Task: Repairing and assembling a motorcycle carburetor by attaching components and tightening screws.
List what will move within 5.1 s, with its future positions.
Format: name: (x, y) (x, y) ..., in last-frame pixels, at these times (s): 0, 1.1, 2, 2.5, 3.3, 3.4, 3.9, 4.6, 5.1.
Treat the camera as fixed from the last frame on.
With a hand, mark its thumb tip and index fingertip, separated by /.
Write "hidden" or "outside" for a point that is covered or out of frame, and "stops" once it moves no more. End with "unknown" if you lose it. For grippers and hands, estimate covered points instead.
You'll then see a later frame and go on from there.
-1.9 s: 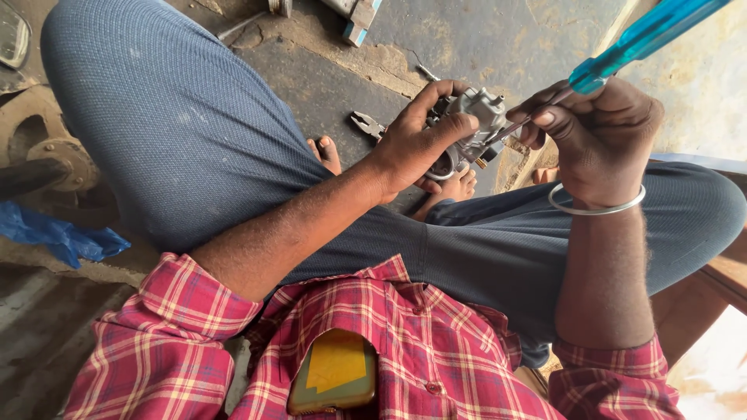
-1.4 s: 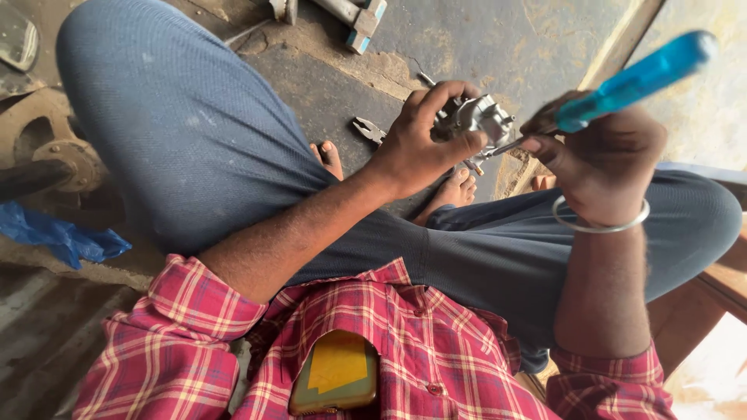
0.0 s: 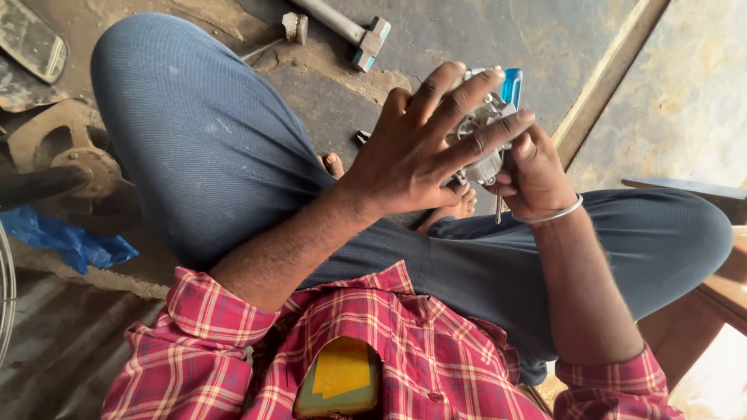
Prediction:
silver metal carburetor: (481, 131) (464, 122) (412, 72) (412, 61) (397, 95) (394, 107) (397, 124) (410, 133) (419, 142)
screwdriver with blue handle: (507, 138) (469, 210) (563, 151) (501, 171) (479, 197) (488, 211) (475, 219) (468, 221) (462, 221)
left hand: (474, 189)/(520, 126) (475, 173)/(466, 60) (437, 118)/(430, 49) (441, 117)/(431, 46) (428, 141)/(407, 75) (421, 160)/(405, 94) (425, 173)/(409, 110) (427, 186)/(427, 130) (427, 191)/(436, 140)
right hand: (531, 142)/(492, 114) (507, 126)/(449, 122) (590, 183)/(594, 185) (520, 202)/(521, 179) (485, 230)/(499, 203) (496, 241)/(506, 218) (481, 240)/(492, 233) (454, 232)/(471, 215) (443, 207)/(453, 207)

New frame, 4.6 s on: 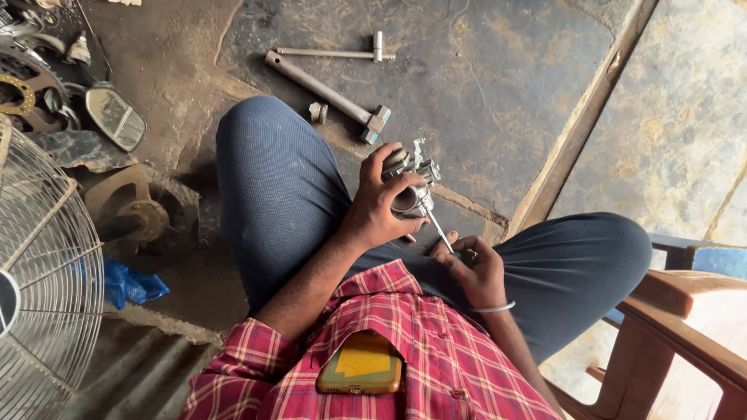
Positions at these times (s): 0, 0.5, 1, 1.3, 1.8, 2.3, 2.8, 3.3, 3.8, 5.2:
silver metal carburetor: (410, 186) (415, 192) (445, 179) (458, 178) (448, 184) (454, 191) (458, 200) (458, 203) (457, 201) (442, 180)
screwdriver with blue handle: (453, 251) (449, 254) (448, 258) (451, 258) (453, 264) (454, 261) (456, 271) (459, 273) (457, 274) (471, 268)
left hand: (422, 222)/(421, 183) (422, 227)/(427, 190) (446, 224)/(460, 180) (450, 223)/(472, 182) (434, 224)/(456, 187) (452, 234)/(471, 168) (453, 232)/(474, 176) (453, 234)/(475, 178) (456, 236)/(472, 175) (455, 218)/(439, 154)
right hand: (443, 259)/(456, 248) (434, 242)/(442, 243) (457, 238)/(441, 242) (448, 261)/(452, 253) (443, 259)/(443, 249) (447, 255)/(445, 248) (454, 264)/(452, 258) (454, 265)/(457, 255) (458, 261)/(453, 261) (477, 268)/(490, 258)

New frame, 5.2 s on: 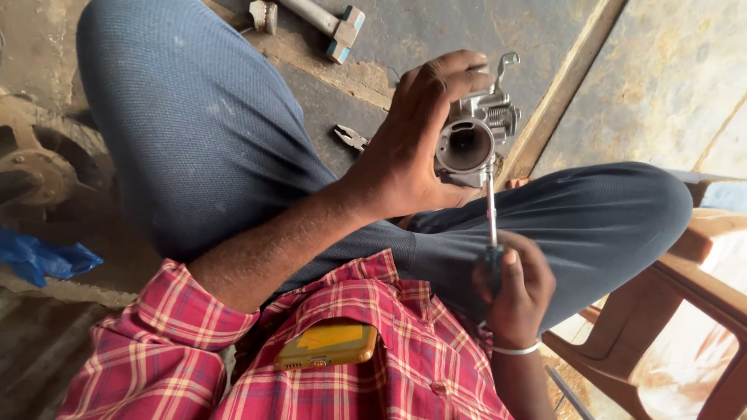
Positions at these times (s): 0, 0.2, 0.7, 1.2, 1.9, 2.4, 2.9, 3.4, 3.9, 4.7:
silver metal carburetor: (476, 132) (474, 133) (477, 130) (472, 121) (459, 113) (433, 91) (433, 102) (432, 105) (423, 95) (449, 96)
screwdriver with blue handle: (494, 251) (507, 250) (496, 250) (506, 242) (499, 224) (529, 204) (506, 203) (507, 202) (518, 155) (539, 61)
left hand: (486, 190)/(481, 87) (488, 193)/(481, 81) (489, 199)/(485, 83) (485, 189)/(477, 73) (469, 169)/(471, 59) (461, 113)/(401, 40) (462, 107)/(398, 61) (463, 113)/(397, 58) (454, 103)/(387, 50) (461, 69)/(419, 75)
right hand: (502, 252)/(521, 238) (493, 245)/(517, 244) (491, 250)/(512, 240) (522, 244)/(511, 236) (492, 227)/(503, 219) (525, 219)/(548, 209) (508, 216)/(519, 205) (509, 215)/(522, 202) (537, 146)/(565, 139) (502, 75)/(513, 67)

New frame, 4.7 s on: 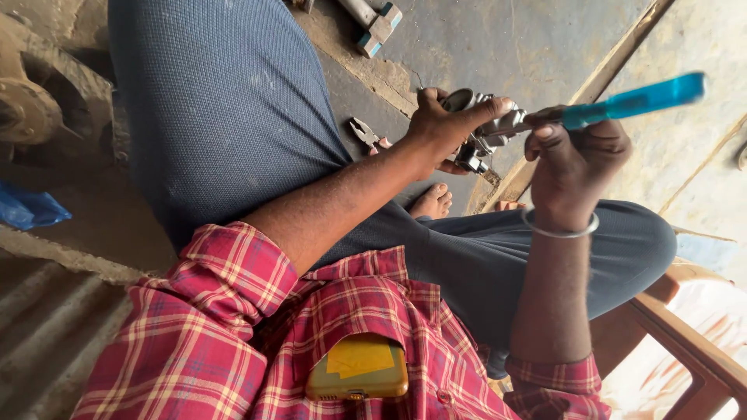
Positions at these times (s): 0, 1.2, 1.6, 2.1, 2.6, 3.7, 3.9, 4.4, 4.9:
silver metal carburetor: (481, 128) (480, 130) (478, 129) (479, 127) (480, 131) (473, 100) (471, 103) stops
screwdriver with blue handle: (578, 117) (589, 122) (587, 127) (587, 121) (583, 166) (511, 224) (513, 217) (506, 212) (508, 212)
left hand: (504, 107)/(453, 103) (508, 108)/(456, 102) (504, 107)/(454, 101) (505, 110)/(451, 96) (507, 127)/(453, 88) (501, 122)/(449, 56) (499, 125)/(446, 57) (498, 128)/(449, 59) (497, 132)/(454, 59)
right hand: (542, 121)/(552, 116) (537, 132)/(546, 111) (532, 126)/(550, 100) (522, 142)/(559, 101) (666, 198)/(740, 137) (499, 252)/(506, 224) (510, 226)/(521, 203) (502, 222)/(514, 202) (503, 221)/(514, 198)

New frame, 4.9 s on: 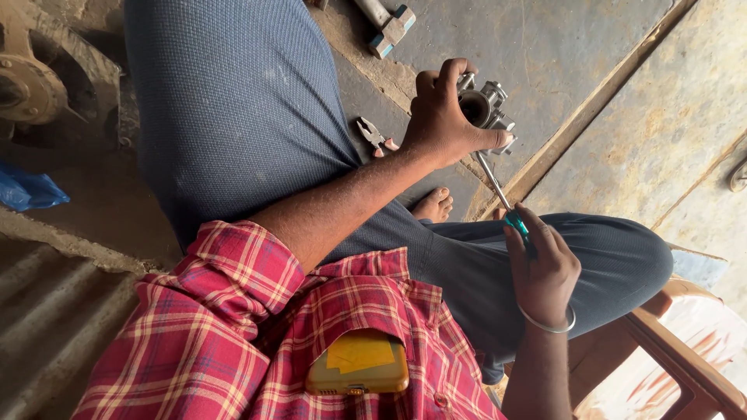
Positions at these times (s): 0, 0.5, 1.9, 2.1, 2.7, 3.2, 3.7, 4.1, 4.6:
silver metal carburetor: (483, 113) (477, 115) (473, 107) (472, 107) (472, 109) (475, 104) (473, 104) (472, 101) (479, 98)
screwdriver with blue handle: (514, 218) (506, 211) (498, 207) (499, 208) (506, 205) (503, 208) (506, 201) stops
left hand: (507, 140)/(470, 65) (490, 148)/(474, 70) (486, 139)/(468, 62) (484, 141)/(470, 64) (497, 140)/(464, 63) (489, 136)/(473, 58) (491, 136)/(468, 60) (485, 135)/(469, 56) (492, 132)/(478, 51)
right hand: (508, 227)/(521, 205) (496, 215)/(503, 199) (487, 212)/(497, 192) (493, 212)/(496, 193) (498, 210)/(506, 200) (494, 214)/(505, 201) (498, 205)/(508, 191) (497, 203)/(503, 190) (505, 201)/(502, 190)

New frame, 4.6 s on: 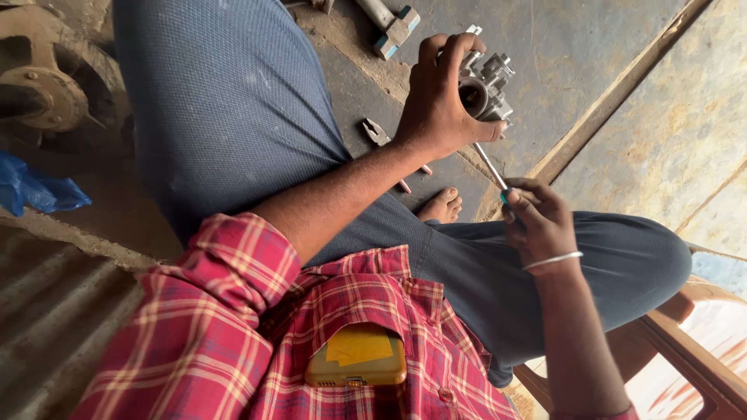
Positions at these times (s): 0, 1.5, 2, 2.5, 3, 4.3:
silver metal carburetor: (481, 91) (485, 119) (483, 118) (487, 114) (502, 120) (493, 125)
screwdriver with blue handle: (508, 196) (550, 197) (531, 204) (530, 204) (557, 214) (553, 217)
left hand: (496, 125)/(478, 43) (493, 157)/(487, 71) (483, 152)/(489, 73) (484, 151)/(497, 71) (504, 165)/(505, 71) (494, 162)/(497, 82)
right hand: (512, 196)/(508, 185) (539, 202)/(557, 189) (525, 208)/(536, 195) (534, 206)/(531, 194) (551, 213)/(565, 197) (552, 221)/(573, 200)

